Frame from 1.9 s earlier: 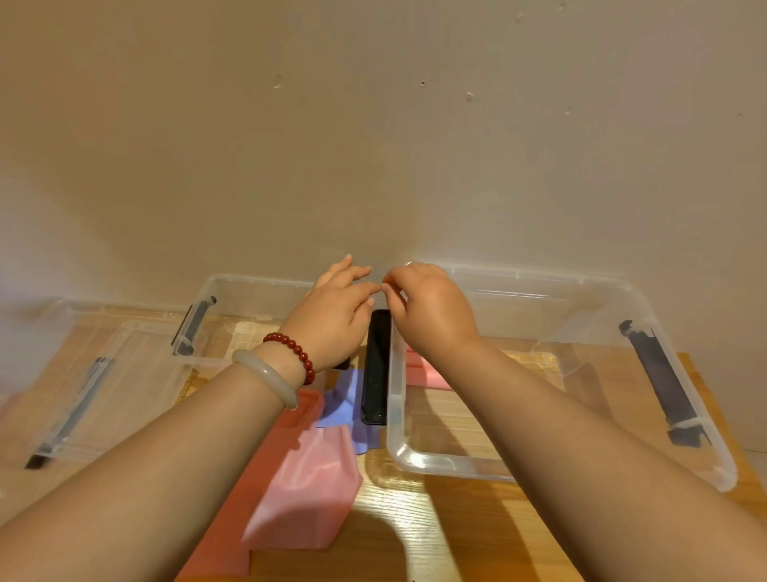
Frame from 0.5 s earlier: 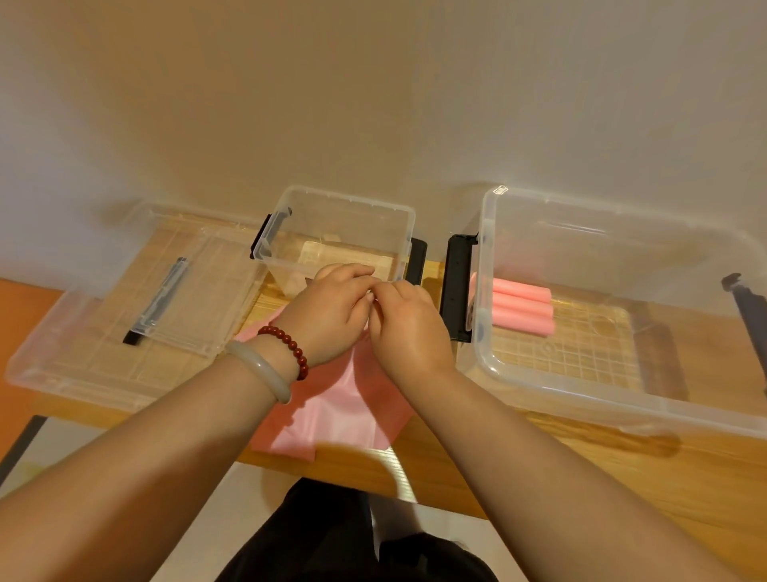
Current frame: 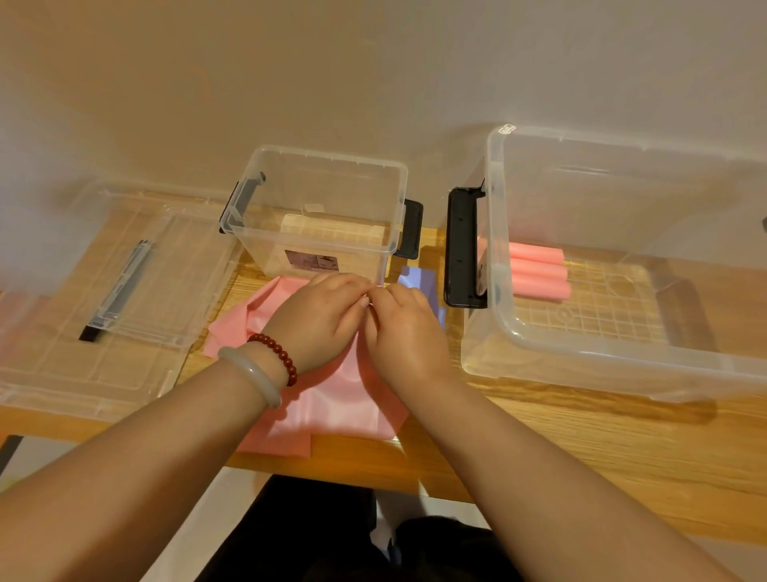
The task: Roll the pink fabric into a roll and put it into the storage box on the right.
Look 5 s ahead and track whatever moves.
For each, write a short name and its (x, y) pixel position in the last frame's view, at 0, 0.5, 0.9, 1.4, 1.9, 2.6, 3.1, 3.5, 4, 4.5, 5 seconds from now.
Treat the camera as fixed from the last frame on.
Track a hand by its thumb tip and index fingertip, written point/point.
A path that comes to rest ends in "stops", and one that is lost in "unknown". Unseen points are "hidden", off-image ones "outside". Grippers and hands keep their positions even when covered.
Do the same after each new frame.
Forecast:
pink fabric strip: (330, 390) (326, 370) (330, 342) (334, 337) (332, 336) (335, 335) (325, 327) (319, 322) (307, 323) (325, 329) (330, 323)
left hand: (365, 299)/(374, 292) (350, 320)/(365, 309) (344, 326)/(353, 325) (349, 336)/(345, 325) (329, 322)/(326, 320) (331, 313)/(329, 313) (309, 305)/(316, 303) (279, 295)/(294, 288) (276, 304)/(288, 303) (286, 338)/(292, 329) (289, 353)/(294, 341)
right hand: (369, 302)/(366, 295) (360, 318)/(359, 316) (360, 330)/(361, 331) (374, 332)/(375, 324) (369, 323)/(376, 313) (377, 318)/(376, 305) (379, 337)/(393, 317) (369, 313)/(349, 298) (296, 380)/(302, 317) (356, 332)/(351, 296) (382, 324)/(371, 284)

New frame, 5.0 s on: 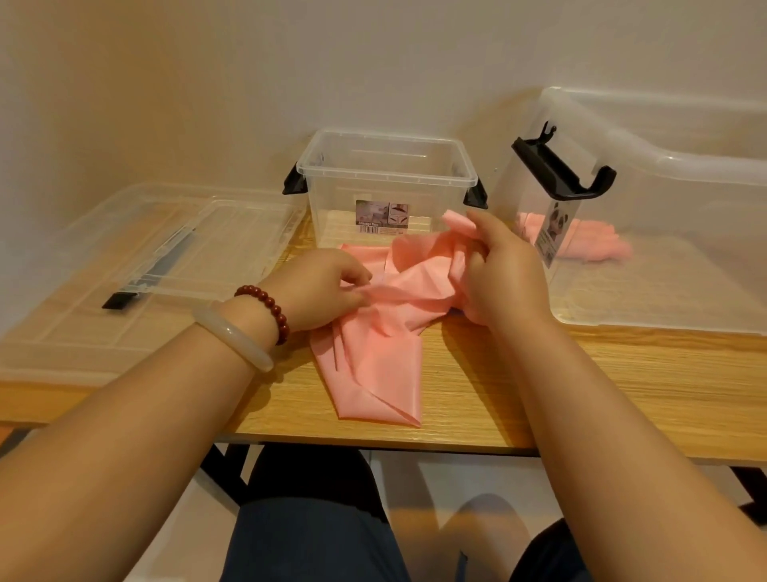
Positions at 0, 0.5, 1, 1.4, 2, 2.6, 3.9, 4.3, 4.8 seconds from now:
pink fabric strip: (386, 310) (373, 294) (368, 250) (375, 283) (370, 253) (411, 256) (403, 243) stops
left hand: (371, 297)/(374, 287) (357, 228)/(372, 205) (355, 211)/(367, 216) (371, 215)/(388, 215) (361, 195)/(371, 201) (376, 228)/(375, 191) (349, 183)/(364, 169) (371, 174)/(369, 159) (388, 168)/(383, 155)
right hand: (481, 243)/(463, 205) (392, 236)/(384, 225) (481, 197)/(456, 160) (365, 229)/(371, 177) (443, 196)/(411, 165) (440, 157)/(432, 167) (421, 134)/(405, 122) (411, 128)/(421, 140) (451, 146)/(441, 142)

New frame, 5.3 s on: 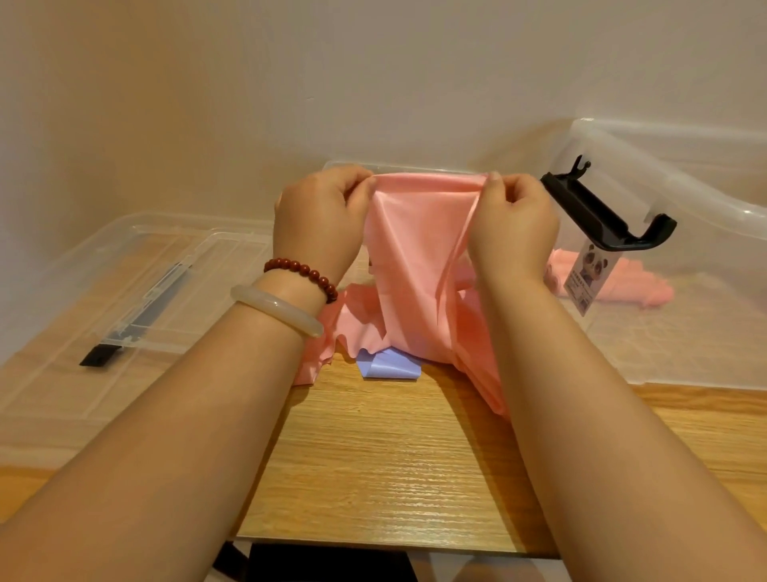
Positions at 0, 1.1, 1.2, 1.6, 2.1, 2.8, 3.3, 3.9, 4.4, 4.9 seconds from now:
pink fabric strip: (419, 276) (399, 289) (400, 291) (422, 287) (418, 288) (409, 276) (406, 276) (407, 290) (409, 287) (407, 266)
left hand: (367, 171)/(378, 177) (351, 204)/(350, 183) (357, 213)/(353, 189) (380, 227)/(369, 194) (385, 235)/(359, 196) (355, 170)/(324, 118) (359, 174)/(295, 111) (365, 190)/(350, 157) (378, 249)/(342, 179) (354, 137)/(324, 70)
right hand: (498, 176)/(480, 192) (462, 208)/(480, 203) (457, 218)/(474, 200) (508, 206)/(491, 188) (471, 232)/(487, 230) (484, 209)/(500, 176) (467, 181)/(467, 166) (465, 189)/(480, 184) (472, 218)/(481, 207) (483, 162)/(476, 153)

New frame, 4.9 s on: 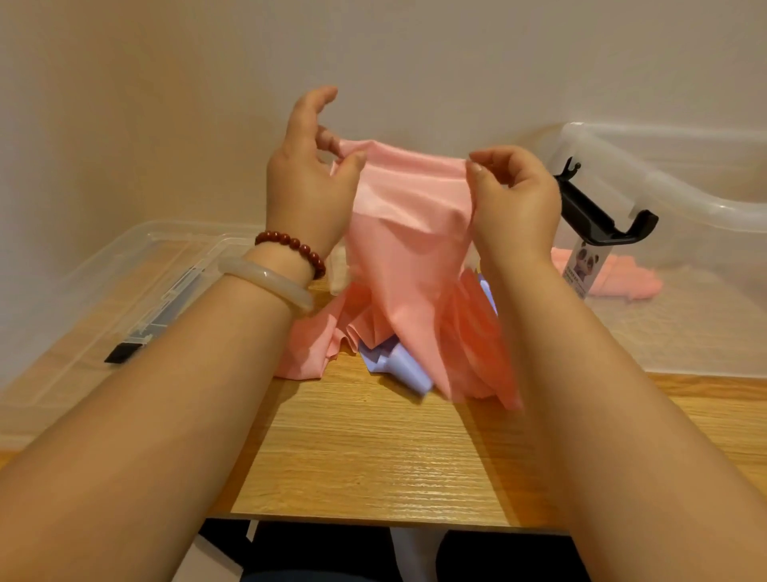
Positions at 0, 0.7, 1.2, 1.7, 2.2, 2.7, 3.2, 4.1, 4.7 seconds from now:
pink fabric strip: (407, 264) (407, 294) (411, 278) (411, 287) (414, 284) (409, 252) (404, 278) (407, 261) (397, 255)
left hand: (357, 146)/(328, 86) (354, 221)/(334, 205) (351, 198)/(330, 159) (349, 182)/(350, 156) (373, 258)/(333, 192) (347, 155)/(333, 105) (360, 187)/(364, 173) (363, 229)/(355, 169) (352, 180)/(344, 160)
right hand: (476, 166)/(469, 158) (466, 211)/(495, 230) (472, 197)/(458, 184) (450, 192)/(455, 178) (467, 257)/(473, 246) (475, 186)/(457, 149) (464, 193)/(471, 187) (461, 244)/(470, 189) (472, 203)/(462, 169)

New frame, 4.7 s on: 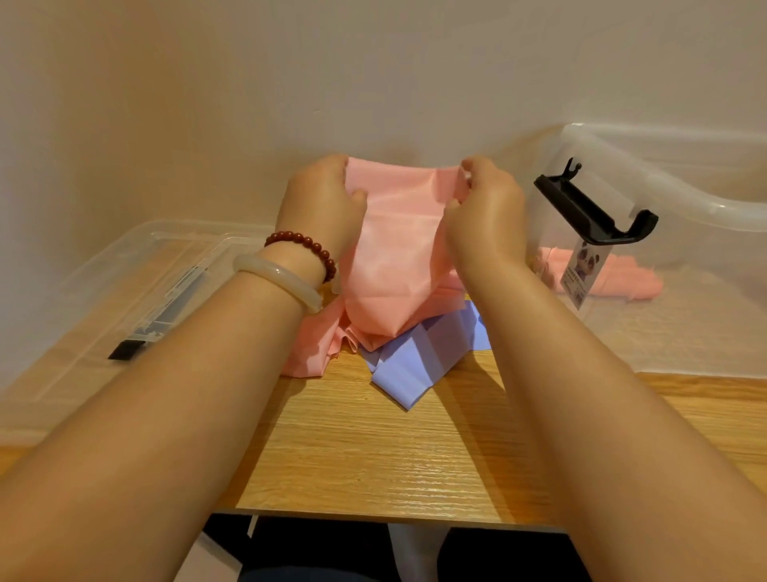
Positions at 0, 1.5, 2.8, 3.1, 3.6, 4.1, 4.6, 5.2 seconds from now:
pink fabric strip: (398, 254) (401, 248) (394, 266) (409, 239) (413, 211) (422, 244) (413, 247) (397, 255)
left hand: (353, 180)/(345, 160) (357, 165)/(354, 123) (376, 234)/(368, 208) (361, 162)/(349, 150) (360, 153)/(345, 94) (421, 217)/(361, 115) (378, 226)/(341, 159) (357, 225)/(339, 153)
right hand: (473, 203)/(463, 169) (482, 172)/(462, 154) (454, 220)/(448, 237) (478, 165)/(500, 145) (482, 165)/(495, 103) (447, 178)/(487, 119) (459, 201)/(488, 147) (452, 187)/(467, 159)

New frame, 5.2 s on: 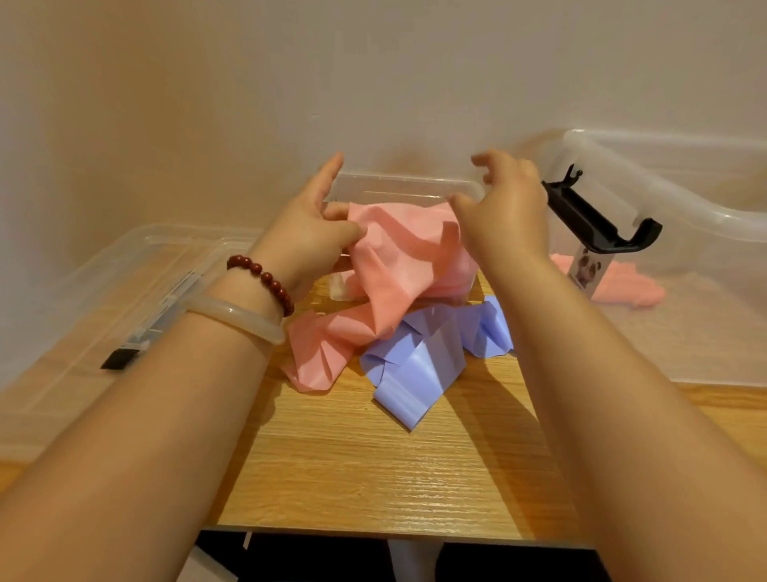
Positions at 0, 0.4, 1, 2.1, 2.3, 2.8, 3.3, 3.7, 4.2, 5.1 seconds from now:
left hand: (358, 231)/(339, 158) (371, 255)/(328, 169) (380, 263)/(329, 169) (361, 195)/(339, 132) (347, 199)/(339, 163) (362, 280)/(334, 253) (370, 299)/(367, 303) (390, 311)/(400, 305) (383, 315)/(386, 306) (364, 297)/(374, 308)
right hand: (453, 193)/(468, 165) (434, 226)/(429, 248) (428, 227)/(445, 191) (450, 196)/(455, 171) (454, 202)/(470, 191) (428, 283)/(451, 289) (413, 322)/(421, 325) (442, 295)/(444, 299) (424, 323)/(431, 321) (432, 312)/(442, 315)

